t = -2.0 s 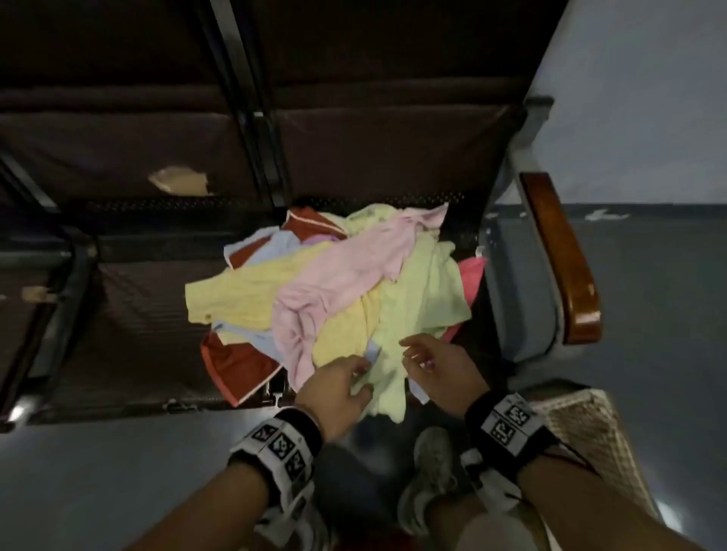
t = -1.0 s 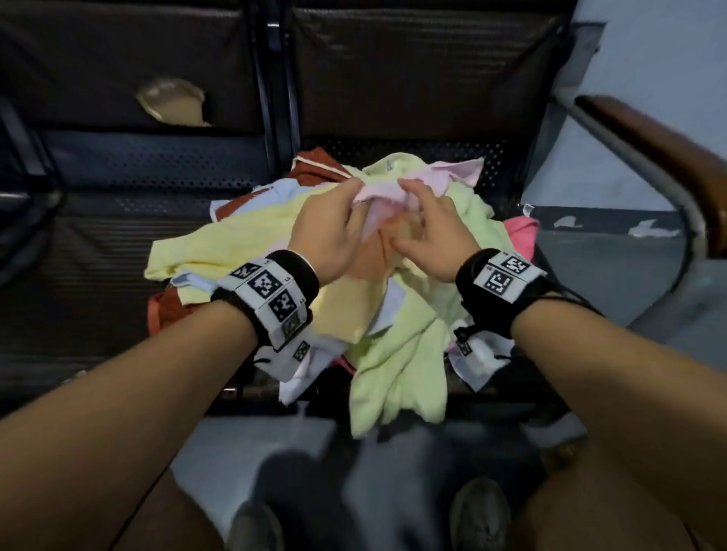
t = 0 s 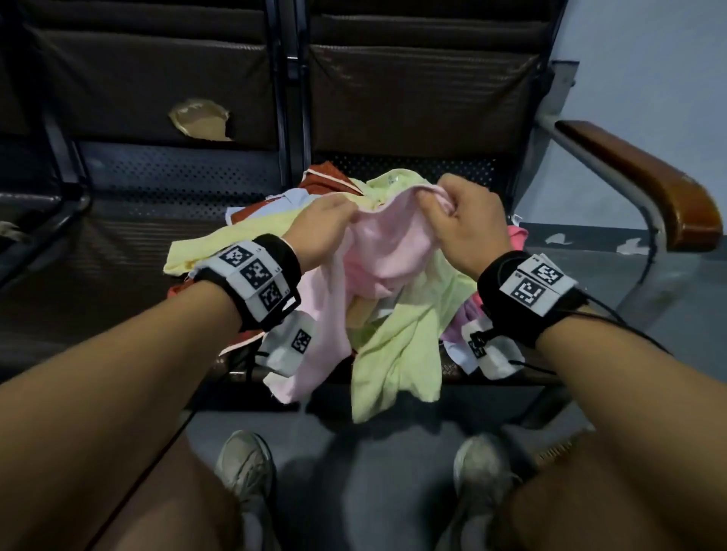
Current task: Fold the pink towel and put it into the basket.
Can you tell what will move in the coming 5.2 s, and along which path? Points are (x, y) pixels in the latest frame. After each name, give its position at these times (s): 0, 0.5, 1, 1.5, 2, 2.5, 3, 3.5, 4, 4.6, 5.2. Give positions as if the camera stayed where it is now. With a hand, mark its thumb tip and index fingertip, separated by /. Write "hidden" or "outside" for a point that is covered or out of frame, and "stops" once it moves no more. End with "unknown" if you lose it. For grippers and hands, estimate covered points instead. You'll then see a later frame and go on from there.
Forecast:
pink towel: (363, 261) (357, 258) (357, 260) (358, 270) (374, 263) (382, 283) (387, 225) (377, 189) (407, 185) (414, 201) (408, 125)
left hand: (356, 214)/(352, 224) (317, 192)/(341, 197) (305, 191)/(316, 200) (356, 192)/(367, 180) (316, 177)/(322, 176) (306, 222)/(310, 202) (311, 117)/(282, 168) outside/(258, 5) outside/(358, 17) (404, 107)/(439, 105) outside
right hand: (421, 194)/(441, 218) (411, 242)/(440, 254) (406, 240)/(397, 213) (372, 281)/(402, 294) (454, 203)/(443, 213) (453, 266)/(466, 272) (504, 143)/(484, 154) (554, 41)/(566, 74) (478, 45)/(479, 79) (452, 102)/(415, 88) (491, 14)/(482, 24)

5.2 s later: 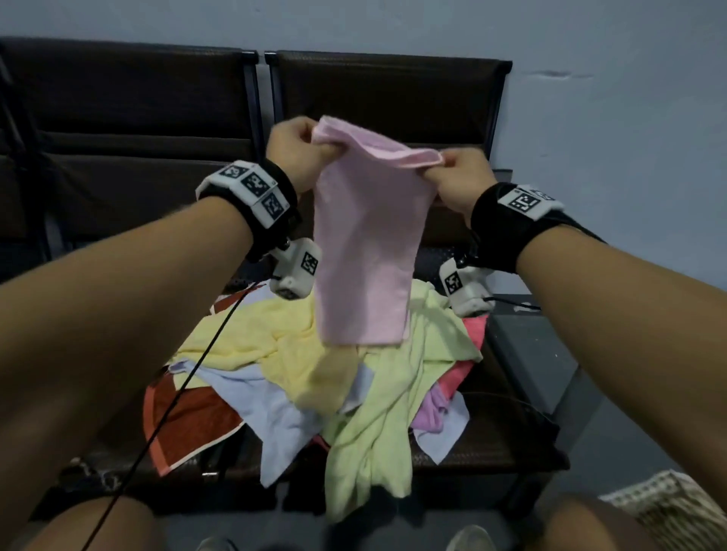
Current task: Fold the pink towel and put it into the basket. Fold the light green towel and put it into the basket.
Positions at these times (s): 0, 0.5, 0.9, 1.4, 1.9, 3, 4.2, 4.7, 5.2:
pink towel: (369, 233) (355, 329) (357, 380) (355, 353) (354, 359) (358, 348) outside outside outside
left hand: (347, 146)/(335, 142) (314, 316)/(311, 320) (317, 364)/(319, 369) (320, 308)/(314, 304) (325, 396)/(332, 353) (336, 323)/(321, 337) outside unknown
right hand: (421, 169)/(414, 176) (403, 320)/(398, 323) (400, 369)/(399, 372) (387, 315)/(390, 306) (386, 408)/(378, 354) (389, 346)/(388, 321) outside unknown

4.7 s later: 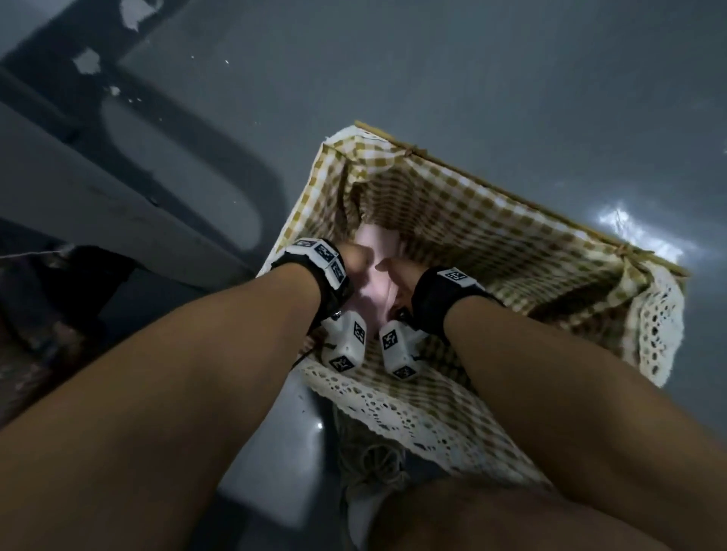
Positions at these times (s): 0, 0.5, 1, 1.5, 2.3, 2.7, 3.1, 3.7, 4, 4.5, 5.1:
pink towel: (367, 281) (345, 294) stops

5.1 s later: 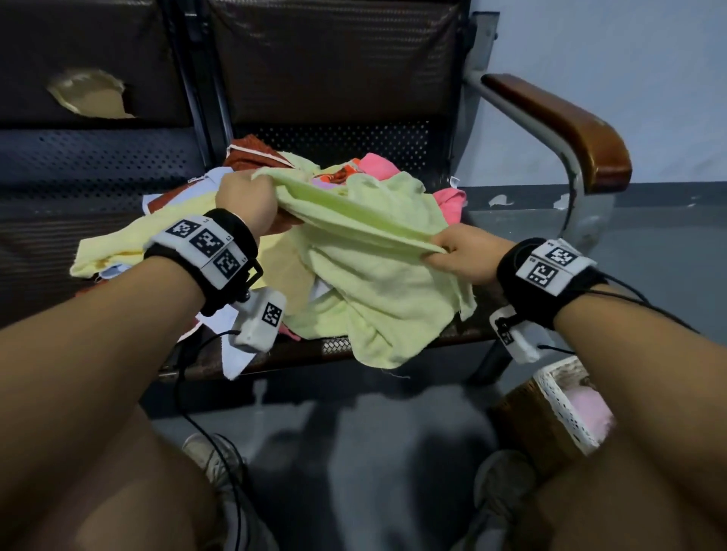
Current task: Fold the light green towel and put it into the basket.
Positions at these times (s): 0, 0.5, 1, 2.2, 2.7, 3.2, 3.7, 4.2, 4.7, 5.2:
light green towel: (381, 261) (378, 241) (380, 182) (397, 169) (411, 192) (408, 188) (411, 67) (392, 253) (382, 229) (381, 232)
left hand: (265, 192)/(283, 188) (277, 195)/(283, 166) (243, 104)/(258, 81) outside/(324, 19) (370, 89)/(390, 79) (379, 52)/(379, 71) outside (357, 234)/(350, 246) (347, 174)/(345, 178) (347, 283)/(359, 234)
right hand: (424, 257)/(444, 270) (454, 212)/(445, 207) (490, 131)/(472, 124) (483, 23)/(481, 71) (441, 128)/(393, 102) (463, 93)/(469, 104) outside/(486, 4) (432, 260)/(436, 265) (417, 195)/(419, 193) (405, 304)/(403, 248)

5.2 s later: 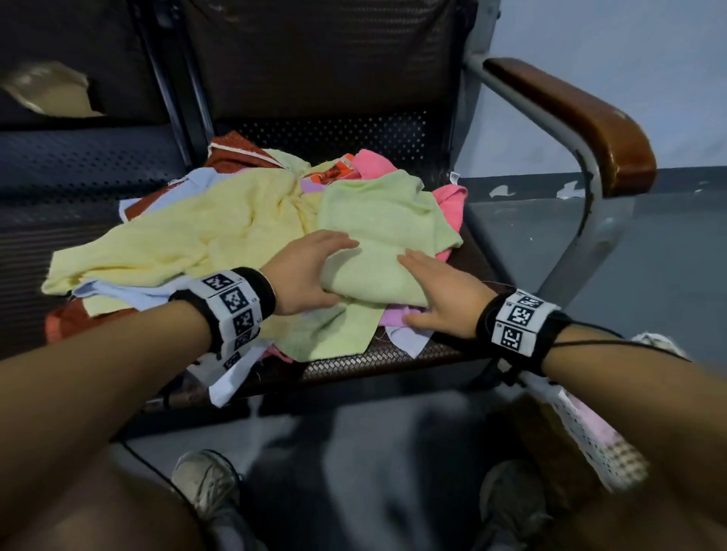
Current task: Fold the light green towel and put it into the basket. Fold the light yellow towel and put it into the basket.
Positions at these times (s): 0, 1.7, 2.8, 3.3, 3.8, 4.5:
light green towel: (377, 244) (608, 277) (619, 471) (613, 472) (696, 488) hidden
pale yellow-green towel: (338, 327) (338, 327) (338, 327) (338, 327) (338, 327) (360, 259)
left hand: (342, 299)/(353, 244) (593, 224)/(516, 205) unknown
right hand: (405, 319)/(402, 257) (554, 256)/(538, 243) (628, 469)/(618, 474) (631, 459)/(623, 467) (613, 331)/(605, 338) (379, 273)/(370, 232)

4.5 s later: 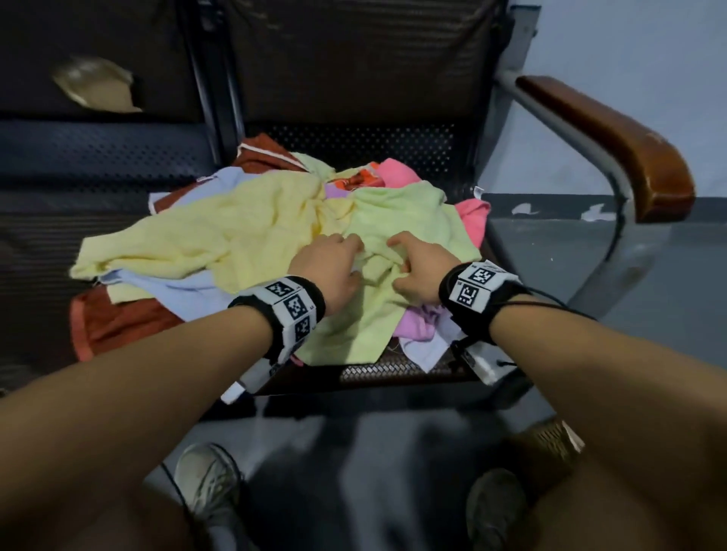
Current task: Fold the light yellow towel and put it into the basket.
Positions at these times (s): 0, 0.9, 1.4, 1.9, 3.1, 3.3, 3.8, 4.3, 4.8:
pale yellow-green towel: (381, 267) (403, 255) (406, 255) (400, 266) (413, 240) (401, 242) (382, 266) (394, 255) (402, 248)
left hand: (357, 271)/(356, 249) (407, 196)/(422, 189) (365, 245)/(363, 258) (374, 196)/(405, 185) (342, 163)/(370, 138) (326, 160)/(346, 145) (338, 179)/(361, 176) (328, 159)/(345, 148) (270, 169)/(292, 150)
right hand: (397, 282)/(391, 240) (437, 249)/(441, 243) (442, 241)/(462, 246) (449, 244)/(429, 229) (428, 196)/(449, 200) (448, 246)/(467, 266) (390, 271)/(411, 280) (419, 277)/(432, 289) (436, 265)/(480, 269)

